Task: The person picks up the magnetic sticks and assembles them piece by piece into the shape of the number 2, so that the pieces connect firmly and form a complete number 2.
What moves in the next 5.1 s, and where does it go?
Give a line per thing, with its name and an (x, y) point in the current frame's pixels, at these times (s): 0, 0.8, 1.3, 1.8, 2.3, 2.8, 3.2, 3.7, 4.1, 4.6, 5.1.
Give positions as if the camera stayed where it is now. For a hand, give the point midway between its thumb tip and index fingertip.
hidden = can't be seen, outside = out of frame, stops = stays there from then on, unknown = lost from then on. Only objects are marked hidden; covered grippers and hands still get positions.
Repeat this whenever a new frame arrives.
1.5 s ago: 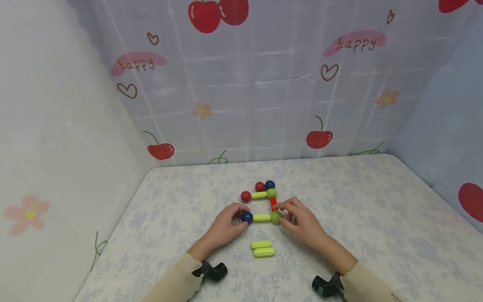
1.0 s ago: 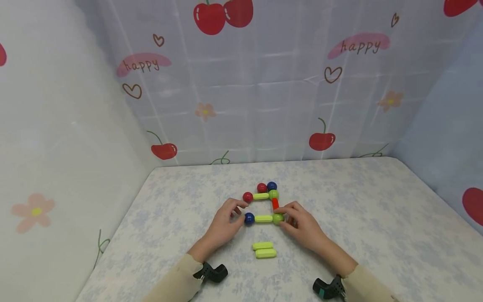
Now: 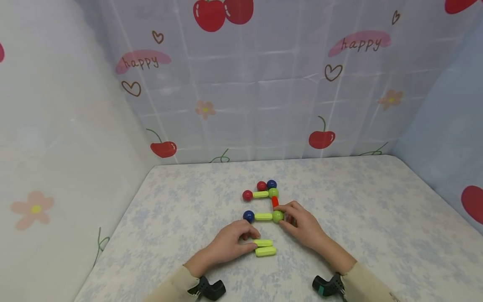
yellow-green magnetic stick: (263, 242) (257, 237) (241, 224) (237, 222) (238, 220) (240, 223) (244, 225) (248, 226) (249, 226) stops
left hand: (261, 242) (255, 239) (238, 228) (235, 225) (237, 225) (241, 227) (247, 227) (250, 229) (252, 228) (251, 228) (246, 218)

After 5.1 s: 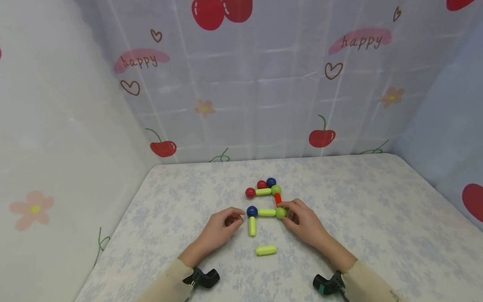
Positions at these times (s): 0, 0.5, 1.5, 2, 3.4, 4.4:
red magnetic ball: (262, 185) (262, 185) (261, 184) (260, 183) (248, 178) (251, 220)
left hand: (247, 217) (248, 192) (264, 180) (263, 181) (250, 176) (253, 220)

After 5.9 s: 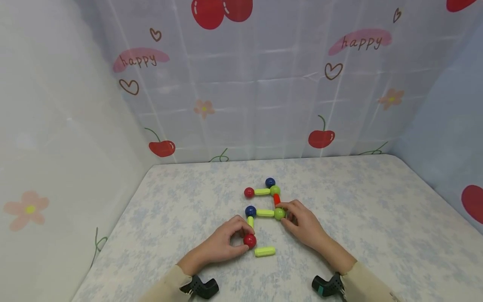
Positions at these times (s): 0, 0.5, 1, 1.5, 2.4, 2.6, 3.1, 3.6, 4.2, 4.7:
yellow-green magnetic stick: (265, 251) (265, 251) (265, 251) (265, 251) (265, 251) (265, 251) (265, 251) (265, 251) (265, 248) (267, 231)
right hand: (280, 213) (277, 205) (252, 210) (252, 210) (256, 204) (260, 199) (266, 212) (268, 245) (269, 248) (272, 233)

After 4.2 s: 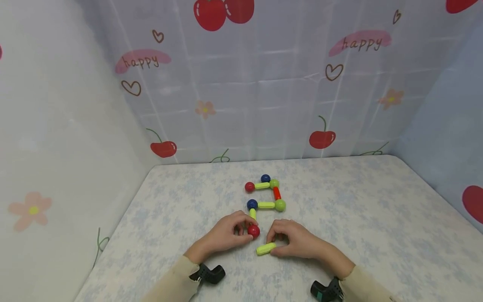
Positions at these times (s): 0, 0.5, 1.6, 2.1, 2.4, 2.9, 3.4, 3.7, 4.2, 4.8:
yellow-green magnetic stick: (266, 248) (269, 231) stops
right hand: (271, 248) (274, 233) (274, 231) (273, 231) (275, 218) (276, 179) (267, 174) (266, 177) (265, 176) (273, 178)

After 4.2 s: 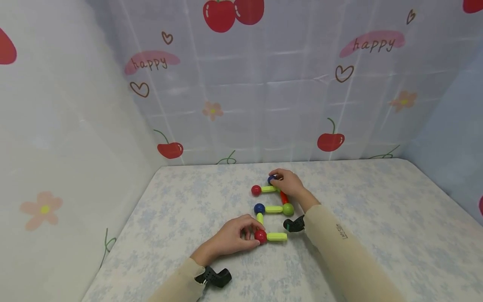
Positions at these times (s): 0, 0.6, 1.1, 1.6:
blue magnetic ball: (272, 180) (281, 182) (288, 218) (294, 234)
right hand: (272, 178) (281, 181) (288, 215) (294, 231)

